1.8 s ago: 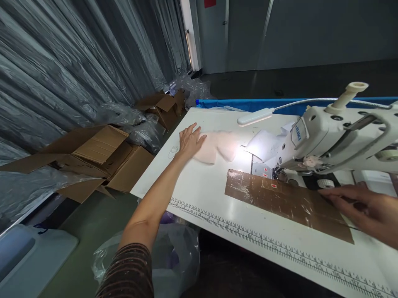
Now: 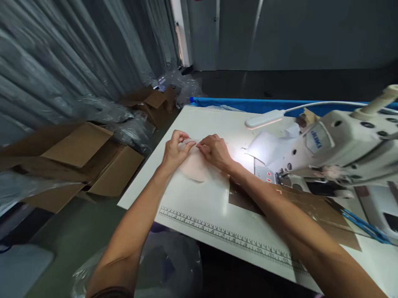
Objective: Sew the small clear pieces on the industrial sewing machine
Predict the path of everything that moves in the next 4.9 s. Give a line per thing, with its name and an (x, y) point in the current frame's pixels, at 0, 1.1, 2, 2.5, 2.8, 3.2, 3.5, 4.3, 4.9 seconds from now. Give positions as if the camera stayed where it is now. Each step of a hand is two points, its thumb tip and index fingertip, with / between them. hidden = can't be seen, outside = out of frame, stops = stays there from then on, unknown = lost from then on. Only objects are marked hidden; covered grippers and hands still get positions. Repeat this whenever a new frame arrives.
sheer translucent mesh piece: (194, 161) (290, 292) (273, 195) (273, 194) (276, 193) (284, 201) (305, 285) (295, 203) (290, 201)
left hand: (193, 143)/(187, 140) (207, 157)/(208, 151) (271, 175)/(264, 174) (265, 166)/(254, 166) (264, 162)/(255, 167) (283, 188)/(277, 189) (354, 289)/(376, 270) (269, 194)/(275, 193) (275, 218)/(283, 207)
right hand: (198, 146)/(197, 148) (313, 268)/(310, 282) (289, 185)/(284, 188) (303, 180)/(294, 187) (304, 178)/(294, 185) (305, 193)/(299, 205) (304, 273)/(298, 272) unknown

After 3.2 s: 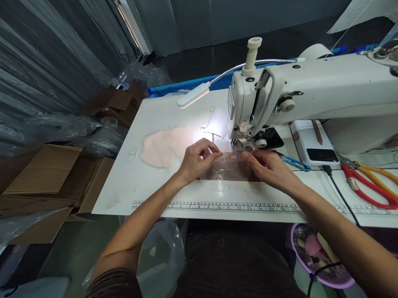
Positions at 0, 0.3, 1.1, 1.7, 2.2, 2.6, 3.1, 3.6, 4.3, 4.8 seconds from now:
sheer translucent mesh piece: (228, 166) (228, 222) (241, 165) (238, 164) (217, 165) (212, 165) (222, 165) (222, 164) (223, 162) (223, 161)
left hand: (223, 155)/(219, 157) (255, 213)/(271, 195) (220, 164)/(226, 161) (228, 181)/(235, 171) (211, 150)/(214, 151) (203, 159)/(205, 147) (219, 184)/(219, 182) (225, 182)/(228, 177) (221, 175)/(223, 175) (228, 178)/(227, 174)
right hand: (240, 154)/(245, 165) (229, 215)/(231, 215) unknown

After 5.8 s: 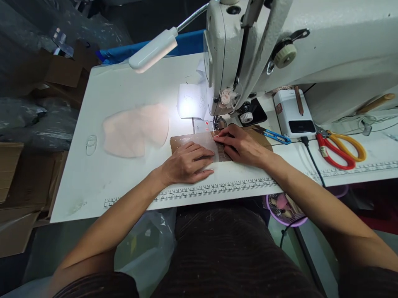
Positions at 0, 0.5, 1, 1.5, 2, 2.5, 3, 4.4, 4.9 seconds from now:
sheer translucent mesh piece: (202, 146) (202, 146) (203, 146) (203, 146) (203, 145) (208, 140) (207, 139) (208, 142) (207, 135)
left hand: (214, 170)/(211, 164) (212, 167)/(210, 166) (209, 165)/(207, 166) (210, 166)/(209, 166) (209, 160)/(207, 152) (213, 145)/(212, 136) (210, 141)/(214, 126) (212, 141)/(211, 142) (212, 140)/(213, 135)
right hand: (225, 146)/(211, 142) (224, 149)/(211, 145) (227, 146)/(214, 142) (227, 149)/(213, 147) (226, 156)/(213, 157) (225, 152)/(213, 153) (225, 146)/(210, 139) (225, 146)/(214, 142) (226, 145)/(213, 140)

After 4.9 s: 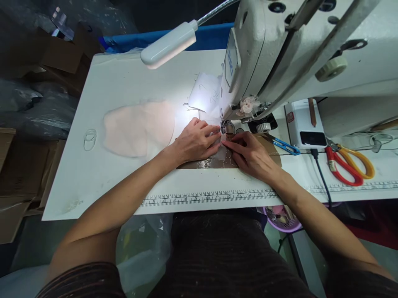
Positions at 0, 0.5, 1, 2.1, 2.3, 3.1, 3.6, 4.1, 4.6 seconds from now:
sheer translucent mesh piece: (215, 139) (215, 132) (216, 133) (215, 131) (214, 130) (214, 129) (212, 125) (211, 121) (209, 118)
left hand: (219, 145)/(220, 139) (217, 137)/(217, 124) (216, 152)/(220, 150) (218, 151)/(223, 151) (220, 148)/(221, 150) (219, 154)/(220, 152) (215, 152)/(220, 147) (215, 149)/(221, 140) (215, 148)/(220, 134)
right hand: (233, 151)/(220, 145) (238, 147)/(226, 137) (239, 139)/(234, 141) (235, 145)/(224, 142) (236, 144)/(223, 142) (234, 148)/(222, 143) (234, 147)/(223, 139) (237, 144)/(225, 138) (240, 138)/(234, 139)

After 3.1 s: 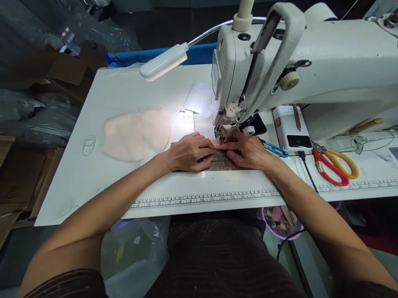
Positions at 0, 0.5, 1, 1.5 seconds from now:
sheer translucent mesh piece: (207, 134) (205, 130) (205, 127) (203, 124)
left hand: (212, 158)/(214, 156) (209, 156)/(213, 151) (209, 153)/(214, 144) (209, 152)/(214, 139)
right hand: (227, 152)/(216, 147) (227, 150)/(216, 144) (229, 148)/(218, 142) (231, 142)/(227, 143)

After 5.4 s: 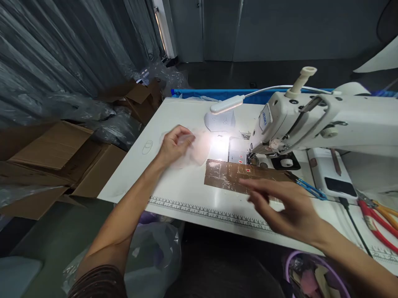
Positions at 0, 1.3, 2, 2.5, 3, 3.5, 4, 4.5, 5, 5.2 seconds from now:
sheer translucent mesh piece: (182, 150) (235, 177) (236, 176) (250, 187) (249, 178) (245, 177) (246, 174) (247, 174) (254, 179) (245, 175)
white fabric piece: (220, 122) (241, 115) stops
left hand: (194, 138)/(190, 138) (225, 128)/(220, 128) (233, 148)/(233, 147) (244, 190)/(236, 188) (235, 175)/(235, 165) (236, 165)/(234, 162) (232, 149)/(228, 154) (234, 150)/(228, 153) (241, 193)/(250, 172) (241, 173)/(239, 166)
right hand: (254, 199)/(244, 178) (251, 180)/(245, 179) (257, 169)/(248, 178) (263, 198)/(262, 200) (264, 181)/(262, 179) (255, 166)/(261, 171) (264, 158)/(263, 168) (261, 159)/(265, 168) (260, 171)/(266, 173) (250, 170)/(254, 171)

